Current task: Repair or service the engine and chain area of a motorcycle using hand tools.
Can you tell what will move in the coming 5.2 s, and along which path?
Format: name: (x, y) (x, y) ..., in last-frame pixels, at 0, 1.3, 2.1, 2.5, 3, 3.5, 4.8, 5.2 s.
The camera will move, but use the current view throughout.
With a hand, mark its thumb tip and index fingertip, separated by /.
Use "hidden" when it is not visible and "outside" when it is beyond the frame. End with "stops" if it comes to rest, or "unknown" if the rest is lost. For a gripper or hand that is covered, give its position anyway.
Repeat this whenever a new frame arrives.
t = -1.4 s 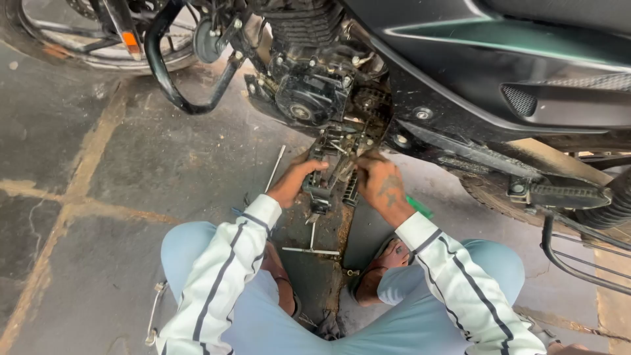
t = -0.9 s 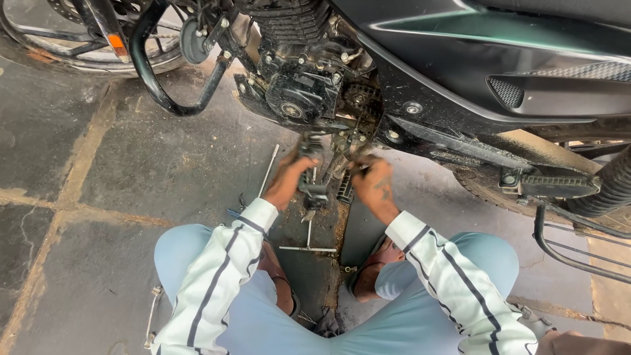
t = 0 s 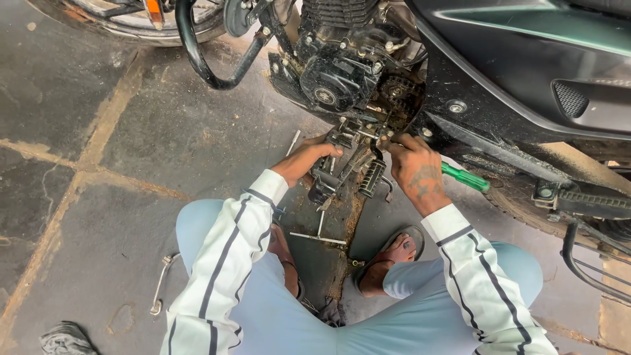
black sprocket cover: (333, 163) (330, 145) (326, 142) (325, 139) (326, 138) (332, 147) (322, 133) (317, 130)
green and yellow screwdriver: (422, 160) (371, 172) (368, 167) (369, 162) (375, 159) (363, 166) (427, 191) (428, 197)
left hand: (337, 151)/(338, 144) (352, 172)/(307, 100) (354, 166)/(300, 99) (353, 166)/(299, 101) (353, 168)/(301, 101) (351, 174)/(308, 103) (344, 162)/(304, 99) (341, 154)/(296, 96)
right hand: (396, 148)/(383, 146) (364, 171)/(362, 159) (366, 169)/(361, 159) (367, 165)/(363, 157) (373, 159)/(371, 148) (361, 169)/(357, 161) (400, 183)/(393, 177) (401, 188)/(401, 184)

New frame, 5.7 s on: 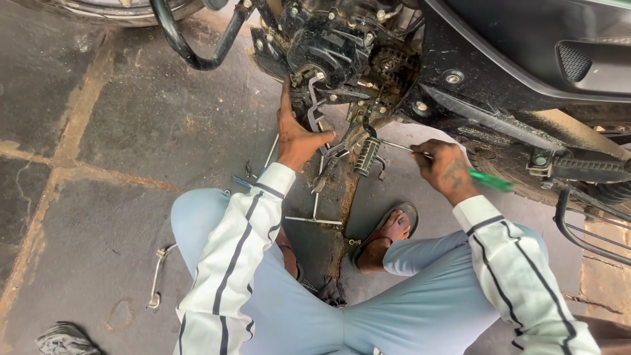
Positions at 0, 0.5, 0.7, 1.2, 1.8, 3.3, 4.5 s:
black sprocket cover: (308, 106) (311, 110) (316, 113) (318, 120) (327, 136) hidden hidden
green and yellow screwdriver: (442, 163) (442, 159) (422, 162) (446, 158) (449, 161) hidden (342, 196)
grey cloth rag: (68, 340) (68, 340) (68, 340) (68, 340) (68, 340) (68, 340) (71, 164)
left hand: (332, 135)/(285, 78) (335, 140)/(292, 80) (339, 139)/(297, 83) (334, 148)/(312, 87) (328, 178)/(332, 84) (149, 293)/(104, 300) (15, 151)/(107, 159)
right hand: (414, 156)/(413, 150) (416, 159)/(412, 158) (391, 160)/(389, 155) (413, 161)/(411, 158) (404, 151)/(403, 143) (383, 134)/(382, 130) (284, 163)/(292, 153)

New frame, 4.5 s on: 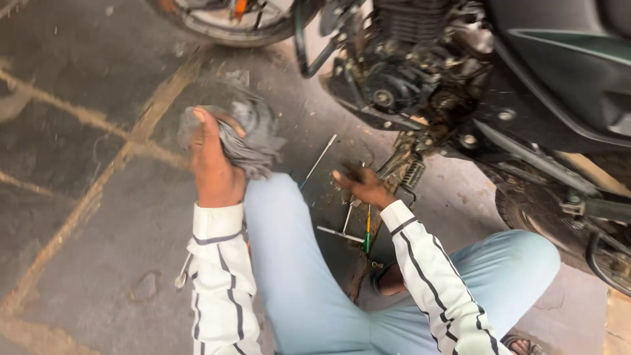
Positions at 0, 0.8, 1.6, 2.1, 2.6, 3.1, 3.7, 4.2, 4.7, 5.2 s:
green and yellow screwdriver: (369, 223) (369, 223) (357, 216) (368, 144) (364, 184) (426, 202) (406, 160) (412, 162) (407, 158) (406, 151)
grey cloth rag: (242, 128) (368, 134) (354, 98) (339, 98) (356, 141) (360, 131) (361, 166) (390, 169) (380, 165) (333, 151)
left hand: (201, 115)/(237, 134) (358, 87)/(349, 113) (320, 66)/(340, 67) (306, 80)/(326, 75) (334, 102)/(339, 123) (361, 93)/(344, 122) (386, 138)/(358, 137) (415, 144)/(401, 140) (400, 135)/(371, 147) (346, 141)/(341, 130)
right hand: (333, 175)/(339, 170) (360, 160)/(365, 143) (349, 237)/(356, 238) (361, 170)/(360, 164) (359, 187)/(354, 187) (422, 237)/(411, 225) (406, 180)/(402, 175) (402, 183)/(406, 173) (395, 169)/(400, 159) (399, 162)/(392, 157)

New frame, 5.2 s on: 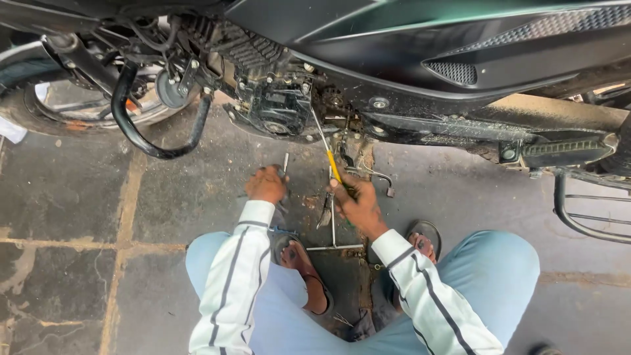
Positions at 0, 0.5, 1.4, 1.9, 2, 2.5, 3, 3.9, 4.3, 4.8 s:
grey cloth rag: (276, 197) (306, 217) (268, 219) stops
left hand: (286, 178)/(278, 169) (306, 193)/(302, 177) (326, 157)/(331, 145) (330, 150)/(325, 133) (330, 152)/(326, 137) (330, 150)/(325, 134) (330, 147)/(325, 132) (333, 154)/(322, 143) (331, 157)/(322, 148) (339, 159)/(333, 150)
right hand: (332, 184)/(328, 179) (331, 180)/(327, 181) (334, 175)/(328, 173) (330, 168)/(323, 155) (329, 174)/(324, 161) (327, 167)/(323, 151) (326, 167)/(322, 152) (327, 179)/(328, 162) (327, 183)/(322, 170) (332, 182)/(330, 174)

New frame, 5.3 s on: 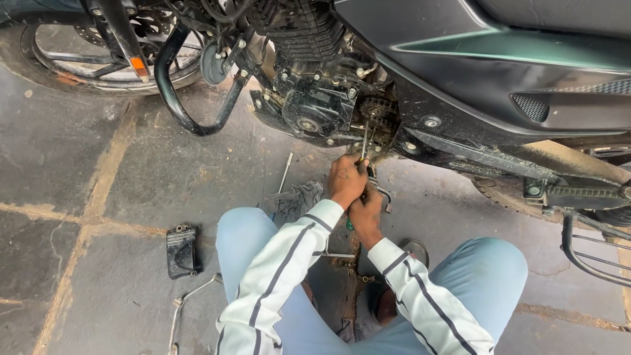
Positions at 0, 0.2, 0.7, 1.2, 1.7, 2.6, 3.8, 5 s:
green and yellow screwdriver: (360, 170) (359, 176) (372, 168) (367, 166) (361, 160) (368, 168) (371, 171) (367, 131)
left hand: (366, 165)/(363, 156) (363, 168)/(358, 159) (359, 192)/(354, 185) (338, 187)/(336, 181) (330, 183)/(332, 177) (341, 189)/(334, 178) (344, 197)/(337, 184) (352, 197)/(347, 189)
right hand: (352, 190)/(354, 177) (351, 190)/(350, 180) (365, 177)/(374, 164) (354, 179)/(368, 164) (351, 187)/(357, 183) (352, 188)/(368, 170) (370, 192)/(373, 181) (371, 141)/(378, 143)

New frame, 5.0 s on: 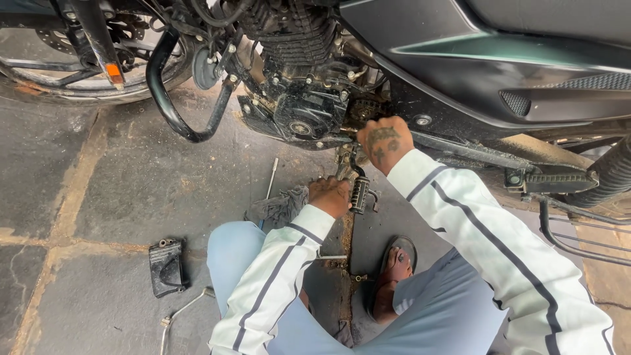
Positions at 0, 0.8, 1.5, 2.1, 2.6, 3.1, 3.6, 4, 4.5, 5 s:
green and yellow screwdriver: (365, 134) (382, 153) (371, 175) (350, 188) (371, 174) (356, 159) (361, 158) (362, 160) stops
left hand: (349, 199)/(342, 192) (348, 204)/(342, 192) (342, 208)/(334, 191) (336, 209)/(331, 196) (367, 175)/(361, 168) (355, 163)/(354, 153) (362, 171)/(359, 160) (367, 175)/(361, 161) (368, 176)/(361, 163) (371, 175)/(367, 161)
right hand: (370, 144)/(376, 146) (390, 168)/(396, 175) (380, 200)/(377, 186) (365, 210)/(361, 198) (366, 191)/(371, 177) (346, 175)/(350, 161) (357, 174)/(352, 168) (361, 177)/(353, 175) (357, 178)/(350, 177) (364, 175)/(358, 170)

